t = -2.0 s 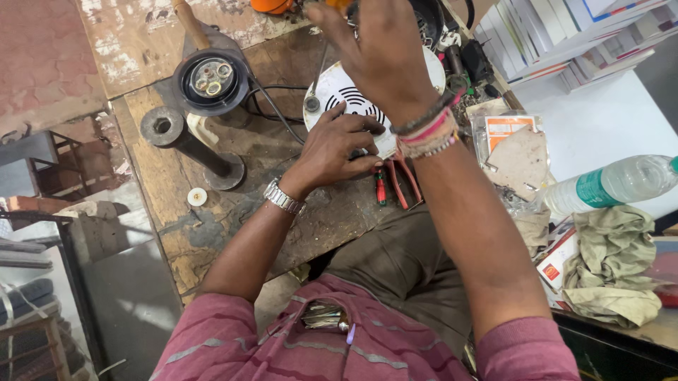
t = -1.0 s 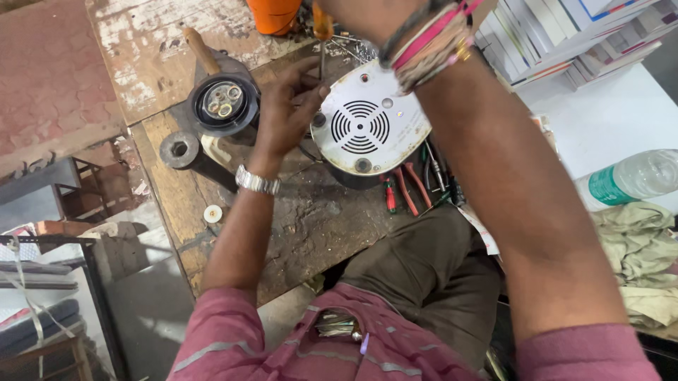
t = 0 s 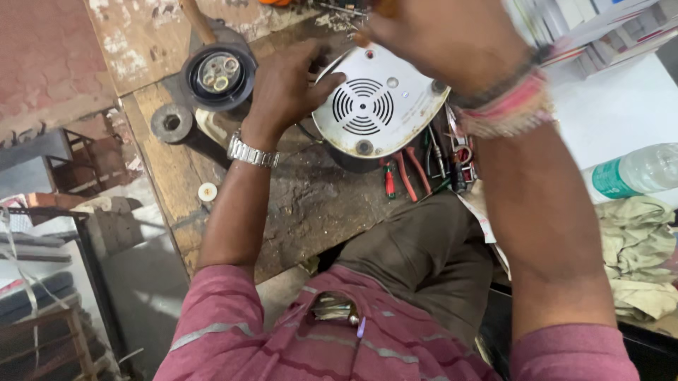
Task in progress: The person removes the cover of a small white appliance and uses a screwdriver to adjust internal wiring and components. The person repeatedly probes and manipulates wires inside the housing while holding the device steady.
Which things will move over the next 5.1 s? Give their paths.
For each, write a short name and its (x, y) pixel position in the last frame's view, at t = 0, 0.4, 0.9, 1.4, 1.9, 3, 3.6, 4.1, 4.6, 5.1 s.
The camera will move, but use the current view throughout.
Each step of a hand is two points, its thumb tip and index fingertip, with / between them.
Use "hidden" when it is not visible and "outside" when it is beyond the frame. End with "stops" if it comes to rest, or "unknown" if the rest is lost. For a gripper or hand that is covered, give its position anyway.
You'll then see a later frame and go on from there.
amber-handled screwdriver: (379, 11) (425, 156) (427, 180) (432, 198) (390, 201) (400, 207) (403, 207) (404, 198) (402, 225) (394, 228)
left hand: (335, 79)/(322, 63) (322, 126)/(313, 113) (318, 115)/(308, 111) (343, 150)/(338, 123) (360, 166)/(356, 151) (325, 164)/(312, 149) (340, 166)/(353, 153) (363, 167)/(350, 147) (369, 137)/(353, 89) (366, 108)/(337, 71)
right hand: (363, 25)/(377, 15) (439, 181)/(447, 156) (425, 207)/(432, 191) (422, 211)/(433, 196) (381, 206)/(389, 195) (388, 211)/(393, 202) (390, 210)/(393, 200) (395, 213)/(396, 199) (398, 236)/(399, 239) (393, 242)/(396, 240)

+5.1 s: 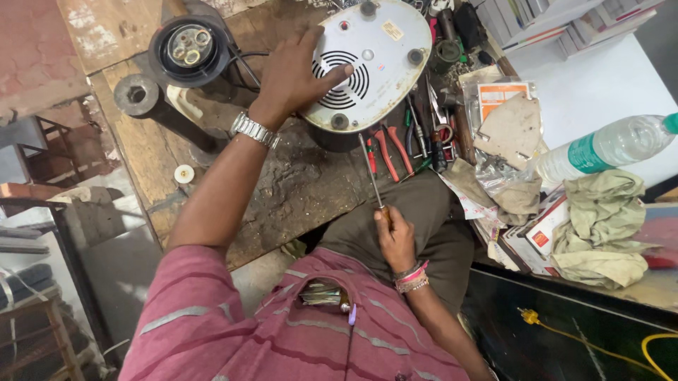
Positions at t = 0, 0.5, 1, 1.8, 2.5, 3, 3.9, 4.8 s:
amber-handled screwdriver: (379, 201) (386, 178) (444, 150) (430, 94) (381, 137) (380, 147) (384, 177) (427, 159)
left hand: (348, 74)/(317, 34) (359, 97)/(326, 44) (356, 84)/(336, 53) (338, 134)/(341, 112) (336, 132)/(337, 116) (337, 131)/(338, 118) (333, 120)/(334, 109) (334, 130)/(328, 109)
right hand: (378, 215)/(382, 213) (382, 195)/(379, 198) (424, 152)/(423, 151) (414, 98)/(411, 100) (365, 155)/(374, 147) (370, 159)/(382, 144) (375, 184)/(382, 185) (439, 179)/(460, 176)

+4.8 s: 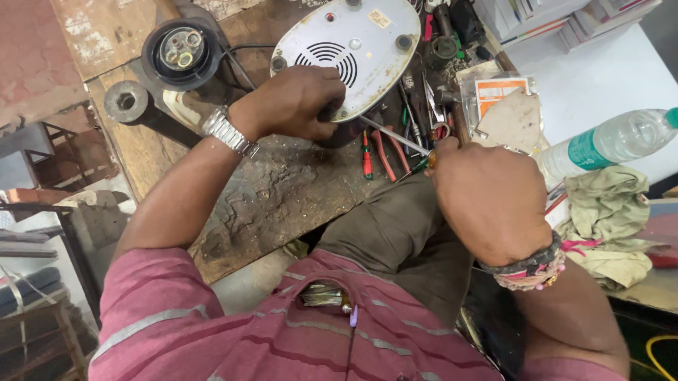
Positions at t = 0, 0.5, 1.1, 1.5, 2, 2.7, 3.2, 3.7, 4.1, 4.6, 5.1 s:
white oval vented cover: (347, 55) (352, 46) (343, 34) (352, 13) (351, 35) outside outside outside outside outside outside
amber-handled screwdriver: (422, 151) (384, 166) (412, 184) (408, 180) (405, 177) (402, 144) (382, 135) stops
left hand: (330, 126)/(324, 105) (333, 109)/(329, 82) (311, 83)/(326, 53) (302, 39)/(325, 24) (346, 75)/(362, 54) outside outside outside outside outside outside
right hand: (436, 174)/(457, 170) (374, 184)/(390, 180) (399, 195)/(401, 199) (398, 191)/(397, 193) (394, 189)/(395, 191) (394, 155)/(406, 145) (413, 141)/(419, 130) outside outside/(366, 6) (368, 47)/(352, 67) (384, 3)/outside

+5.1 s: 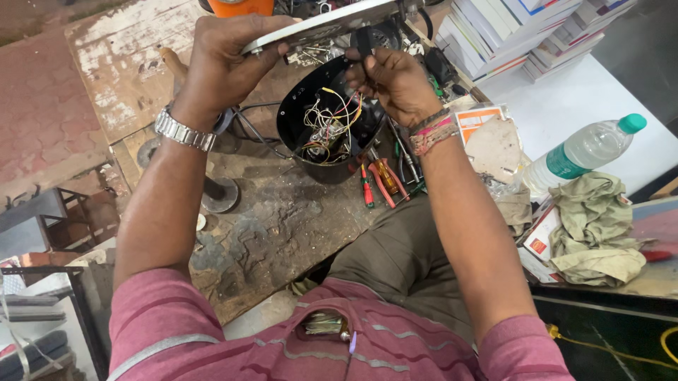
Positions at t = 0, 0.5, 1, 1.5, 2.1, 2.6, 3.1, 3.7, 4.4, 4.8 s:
white oval vented cover: (334, 23) (348, 40) (223, 51) (161, 76) (149, 138) (156, 126) stops
black appliance housing with wiring: (331, 116) (331, 116) (331, 116) (331, 116) (331, 116) (331, 116) (331, 116) (335, 113) (324, 131) (321, 141)
left hand: (287, 43)/(292, 28) (272, 63)/(291, 49) (180, 71)/(189, 57) (141, 102)/(151, 91) (183, 155)/(167, 138) (203, 164)/(190, 145) (210, 199)/(177, 187) (322, 163)/(288, 153) (273, 91)/(285, 82) (280, 92)/(291, 85)
right hand: (369, 62)/(354, 60) (351, 86)/(349, 92) (399, 172)/(410, 151) (385, 210)/(391, 193) (384, 211)/(387, 196) (378, 210)/(378, 195) (362, 210)/(362, 183) (365, 208)/(369, 178) (365, 208)/(376, 179) (367, 207)/(375, 176)

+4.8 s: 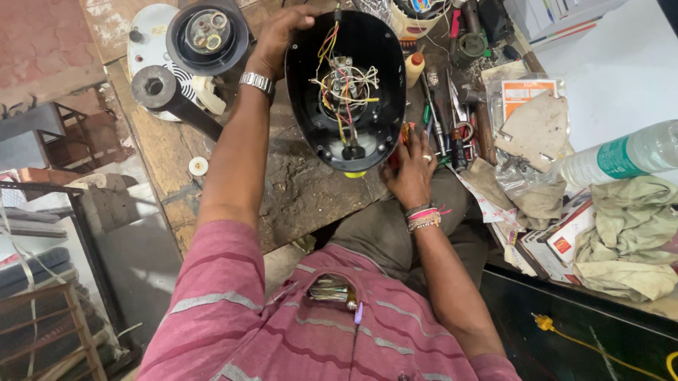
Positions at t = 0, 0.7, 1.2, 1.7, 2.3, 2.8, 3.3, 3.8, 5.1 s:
black appliance housing with wiring: (345, 90) (340, 92) (332, 109) (323, 122) (346, 123) (350, 127) (346, 126) (348, 124) (337, 103)
left hand: (303, 22)/(316, 13) (289, 51)/(287, 39) (280, 81)/(280, 53) (273, 91)/(273, 63) (293, 94)/(292, 65) (300, 100)/(298, 68) (297, 96)/(293, 60) (302, 114)/(326, 108) (286, 98)/(297, 102)
right hand: (384, 168)/(398, 136) (391, 161)/(398, 139) (392, 158)/(399, 139) (393, 158)/(399, 142) (417, 113)/(413, 98) (390, 111)/(374, 80) (396, 114)/(364, 100) (391, 113)/(369, 108) (422, 149)/(422, 138)

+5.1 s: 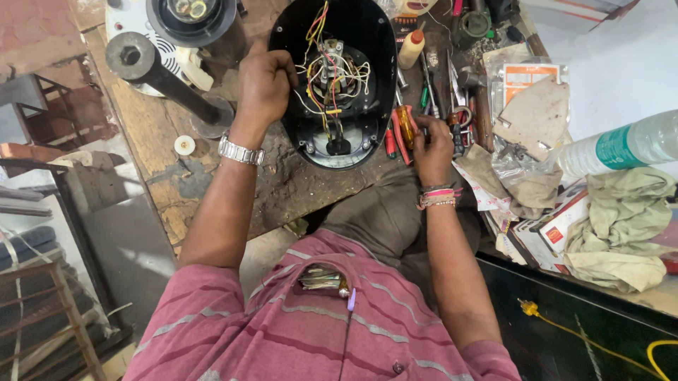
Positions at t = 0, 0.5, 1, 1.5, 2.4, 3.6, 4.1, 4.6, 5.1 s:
black appliance housing with wiring: (333, 80) (332, 83) (342, 91) (353, 99) (336, 88) (342, 90) (341, 91) (340, 74) (342, 75)
amber-handled screwdriver: (404, 114) (404, 114) (404, 114) (418, 113) (460, 60) (389, 50) (387, 55) (364, 44) (381, 40)
left hand: (279, 74)/(291, 79) (272, 68)/(285, 58) (284, 80)/(267, 23) (292, 89)/(286, 39) (277, 72)/(277, 21) (281, 77)/(279, 27) (282, 78)/(281, 26) (279, 51)/(285, 3) (281, 69)/(279, 27)
right hand: (421, 132)/(421, 121) (392, 147)/(407, 129) (409, 139)/(414, 118) (417, 124)/(427, 112) (447, 77)/(473, 34) (395, 88)/(428, 43) (392, 88)/(423, 45) (390, 43)/(392, 28) (398, 13)/(383, 8)

